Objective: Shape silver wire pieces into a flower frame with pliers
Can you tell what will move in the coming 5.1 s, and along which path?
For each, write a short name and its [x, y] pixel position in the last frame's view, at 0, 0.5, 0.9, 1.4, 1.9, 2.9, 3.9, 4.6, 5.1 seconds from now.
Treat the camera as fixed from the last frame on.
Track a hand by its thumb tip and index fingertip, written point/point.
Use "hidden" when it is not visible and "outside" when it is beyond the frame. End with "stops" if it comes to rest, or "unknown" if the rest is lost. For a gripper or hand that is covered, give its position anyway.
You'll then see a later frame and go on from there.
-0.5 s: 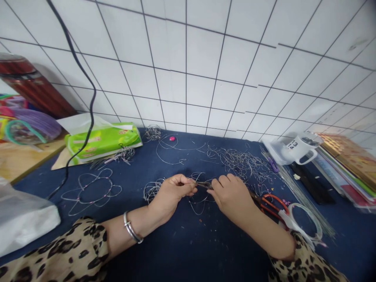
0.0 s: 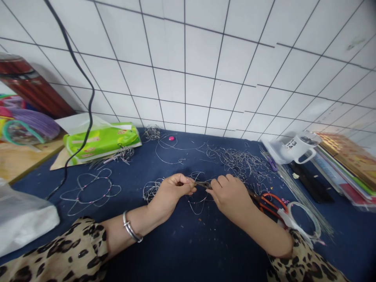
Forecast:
needle-nose pliers: [207, 185] [208, 183] [209, 184] [208, 184] [208, 184] [207, 184] [210, 181] [221, 186] [220, 183]
silver wire flower frame: [197, 193] [198, 190] [198, 189] [199, 190] [201, 190] [201, 189] [198, 187] [209, 204] [210, 201]
left hand: [195, 184]/[191, 185] [195, 182]/[192, 181] [194, 183]/[192, 181] [195, 183]/[196, 181] [196, 184]/[195, 180] [196, 183]/[194, 179] [193, 179]/[194, 173] [205, 202]/[205, 183] [200, 198]/[201, 181]
right hand: [211, 190]/[215, 187] [212, 188]/[216, 182] [213, 189]/[215, 181] [213, 188]/[215, 182] [217, 187]/[215, 179] [215, 187]/[214, 182] [212, 186]/[214, 178] [218, 187]/[215, 186] [215, 186]/[215, 185]

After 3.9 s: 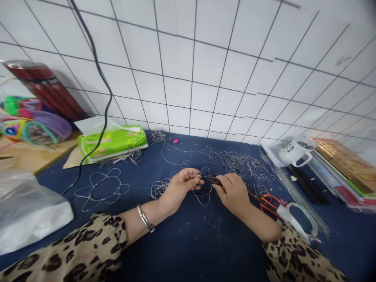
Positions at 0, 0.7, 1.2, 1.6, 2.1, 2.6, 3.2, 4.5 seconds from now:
needle-nose pliers: [214, 181] [225, 186] [223, 182] [220, 182] [219, 182] [218, 182] [216, 182] [214, 181]
silver wire flower frame: [203, 186] [214, 201] [214, 199] [210, 198] stops
left hand: [200, 179]/[200, 173] [211, 199]/[210, 182] [206, 195]/[206, 180] [200, 189]/[203, 178] [199, 189]/[203, 177] [198, 193]/[204, 176] stops
right hand: [216, 185]/[218, 178] [222, 186]/[219, 185] [219, 185]/[218, 185] [215, 185]/[217, 186] [213, 186]/[216, 185] [212, 186]/[215, 186] [211, 186]/[214, 185] [210, 186]/[213, 182]

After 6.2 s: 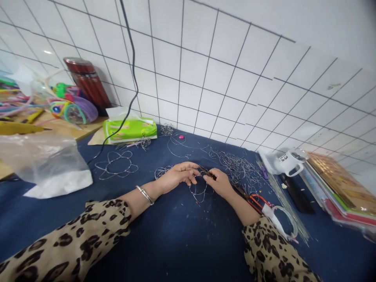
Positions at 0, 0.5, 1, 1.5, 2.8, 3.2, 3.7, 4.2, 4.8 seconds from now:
left hand: [194, 172]/[199, 167] [195, 177]/[199, 169] [197, 180]/[198, 171] [197, 183]/[198, 176] [197, 177]/[199, 178] [198, 180]/[201, 179] [193, 173]/[196, 172] [196, 173]/[198, 171] [198, 175]/[198, 173]
right hand: [206, 177]/[208, 178] [209, 178]/[210, 179] [208, 178]/[208, 179] [208, 178]/[208, 179] [209, 179]/[207, 179] [209, 180]/[206, 179] [213, 178]/[212, 175] stops

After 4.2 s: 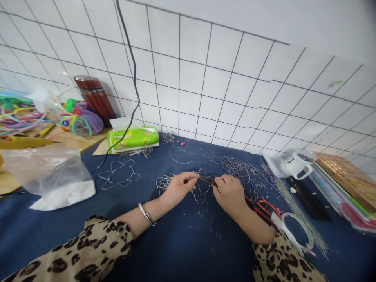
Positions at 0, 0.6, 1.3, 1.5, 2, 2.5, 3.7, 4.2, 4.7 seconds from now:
silver wire flower frame: [200, 186] [202, 188] [203, 187] [203, 188] [203, 188] [203, 188] [205, 197] [200, 201] [198, 204]
left hand: [198, 179]/[200, 177] [200, 182]/[200, 179] [200, 181]/[199, 181] [199, 181]/[199, 181] [199, 181]/[199, 182] [200, 182]/[199, 182] [202, 186]/[201, 177] [197, 187]/[196, 183] [195, 184]/[193, 186]
right hand: [216, 185]/[217, 184] [216, 186]/[217, 185] [214, 186]/[216, 184] [215, 185]/[215, 185] [215, 186]/[216, 186] [215, 186]/[216, 186] [213, 183]/[212, 185] [207, 187]/[207, 189] [206, 189]/[206, 191]

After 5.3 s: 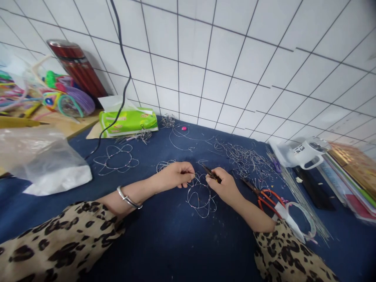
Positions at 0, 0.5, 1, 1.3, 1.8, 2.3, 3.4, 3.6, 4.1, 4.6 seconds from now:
left hand: [195, 177]/[194, 178] [193, 181]/[193, 180] [189, 186]/[190, 185] [190, 193]/[194, 182] [197, 187]/[195, 185] [194, 186]/[201, 181] [195, 188]/[198, 180] [194, 189]/[197, 180] [193, 189]/[197, 179] [178, 160]/[180, 162]

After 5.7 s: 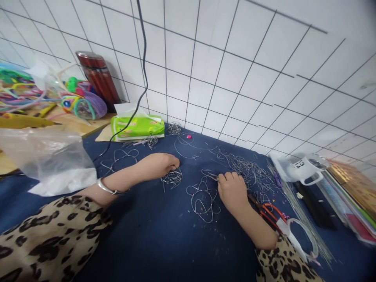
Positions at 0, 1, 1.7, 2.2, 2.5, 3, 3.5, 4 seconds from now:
needle-nose pliers: [216, 178] [212, 181] [215, 179] [210, 182] [214, 179] [216, 179] [213, 177] [208, 172]
left hand: [176, 165]/[178, 169] [199, 188]/[200, 190] [196, 185]/[188, 193] [197, 189]/[189, 196] [194, 189]/[187, 196] [184, 171]/[181, 174] [178, 164]/[180, 167] [166, 168]/[166, 167]
right hand: [221, 182]/[220, 177] [220, 183]/[217, 181] [221, 183]/[219, 179] [218, 184]/[214, 181] [221, 182]/[220, 180] [222, 183]/[220, 179] [220, 181]/[220, 181] [212, 175]/[214, 175]

